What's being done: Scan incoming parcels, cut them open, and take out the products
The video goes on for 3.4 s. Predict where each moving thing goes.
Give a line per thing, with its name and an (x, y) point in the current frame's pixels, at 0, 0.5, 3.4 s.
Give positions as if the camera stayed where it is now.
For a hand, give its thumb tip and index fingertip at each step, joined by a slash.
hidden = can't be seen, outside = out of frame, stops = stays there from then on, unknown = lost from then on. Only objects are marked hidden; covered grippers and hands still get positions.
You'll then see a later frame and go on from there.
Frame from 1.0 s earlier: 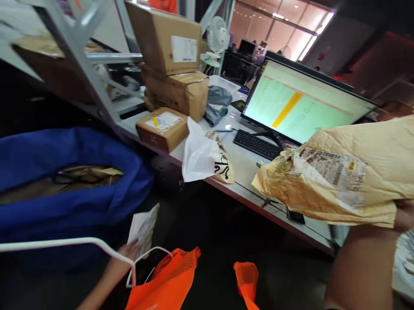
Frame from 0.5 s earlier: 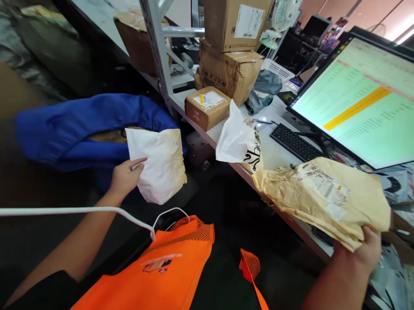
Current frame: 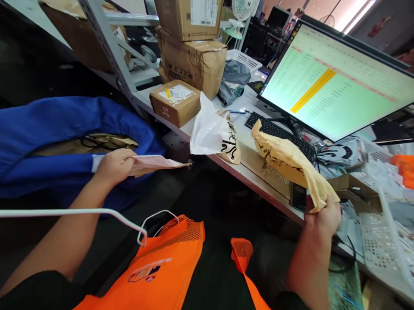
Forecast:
yellow printed mailer bag: (291, 168) (273, 165) (276, 145)
stained white plastic pouch: (149, 164) (181, 177) (149, 212)
white plastic pouch with black lettering: (213, 133) (213, 133) (209, 159)
left hand: (133, 158)/(139, 161) (192, 132)/(191, 144) (204, 147)/(205, 144)
right hand: (326, 193)/(327, 191) (291, 192)/(293, 185) (245, 138)/(244, 148)

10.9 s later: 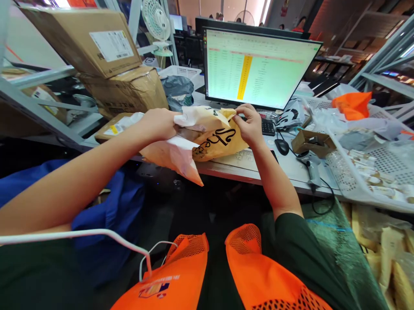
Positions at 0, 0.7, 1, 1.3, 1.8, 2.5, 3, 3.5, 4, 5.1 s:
yellow printed mailer bag: (220, 139) (233, 145) (239, 147) (227, 135) (159, 150) (103, 220) (111, 231) (139, 218) (158, 210) (198, 187)
stained white plastic pouch: (175, 159) (155, 176) (162, 168) (169, 159) (69, 305) outside (106, 291) (129, 267) (143, 252) (181, 189)
white plastic pouch with black lettering: (197, 121) (213, 132) (203, 134) (192, 136) (101, 125) (97, 197) (113, 202) (143, 200) (163, 199) hidden
left hand: (176, 129)/(182, 124) (203, 133)/(206, 128) unknown
right hand: (233, 114)/(232, 117) (235, 123)/(234, 125) (224, 122)/(223, 124) (232, 94)/(233, 97) (165, 66)/(163, 70) (143, 165)/(147, 166) (162, 188)/(162, 190) (184, 195)/(186, 194) (233, 204)/(235, 204) (215, 203)/(217, 197)

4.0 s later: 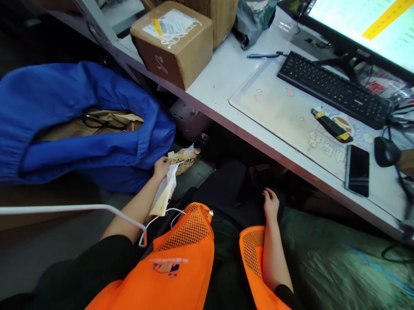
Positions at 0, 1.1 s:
yellow printed mailer bag: (183, 159) (229, 153)
stained white plastic pouch: (164, 191) (211, 147)
left hand: (171, 159)/(171, 160) (196, 120)/(199, 126)
right hand: (265, 190)/(263, 188) (246, 180)/(249, 174)

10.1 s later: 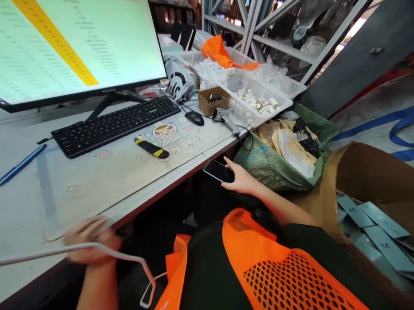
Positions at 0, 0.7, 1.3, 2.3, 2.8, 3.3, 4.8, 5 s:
black smartphone: (219, 171) (256, 220) (244, 232) hidden hidden (231, 229) hidden hidden
left hand: (110, 223)/(114, 214) (242, 243)/(245, 239) (238, 248)/(228, 245) unknown
right hand: (222, 184)/(223, 157) (263, 235)/(256, 208) (258, 248)/(239, 216) (241, 240)/(229, 218) (231, 235)/(224, 215) (228, 222)/(228, 222) (155, 126)/(152, 120) (152, 125)/(152, 118)

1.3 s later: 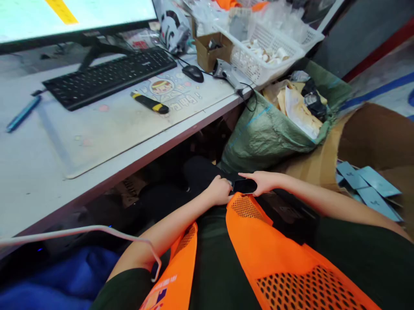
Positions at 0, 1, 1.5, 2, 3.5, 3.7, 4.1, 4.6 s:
black smartphone: (244, 185) hidden hidden (232, 184) hidden hidden hidden hidden
left hand: (238, 196)/(229, 195) outside outside (229, 192)/(219, 197) unknown
right hand: (257, 196)/(240, 173) (241, 193)/(230, 177) (232, 188)/(225, 175) (229, 177)/(229, 179) (150, 78)/(147, 73) (147, 79)/(147, 72) (147, 80)/(144, 68) (147, 80)/(146, 72)

